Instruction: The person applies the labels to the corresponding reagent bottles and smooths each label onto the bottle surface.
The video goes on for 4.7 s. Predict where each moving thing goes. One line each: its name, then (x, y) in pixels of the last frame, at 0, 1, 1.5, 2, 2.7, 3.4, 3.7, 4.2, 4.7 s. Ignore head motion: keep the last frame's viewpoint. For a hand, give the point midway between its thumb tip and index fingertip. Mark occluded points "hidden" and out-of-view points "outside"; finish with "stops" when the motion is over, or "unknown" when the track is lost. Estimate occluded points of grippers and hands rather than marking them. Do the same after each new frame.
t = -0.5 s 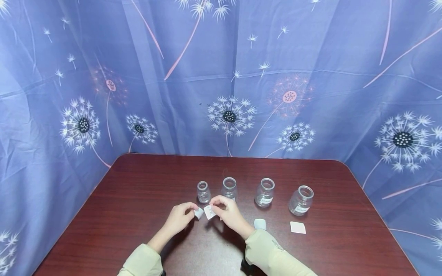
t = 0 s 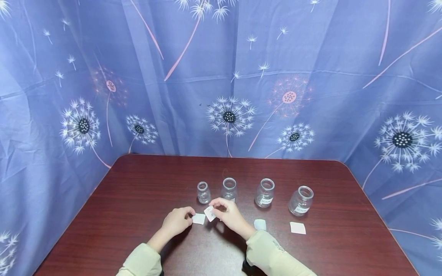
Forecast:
white printed adhesive label: (210, 213) (205, 214) (202, 209) (201, 203) (202, 201) stops
left hand: (195, 218) (202, 212) (199, 210) (198, 205) (199, 203) (199, 201) (200, 201) (199, 197) (204, 192)
right hand: (213, 209) (212, 208) (210, 210) (208, 204) (210, 203) (210, 201) (210, 199) (209, 195) (205, 195)

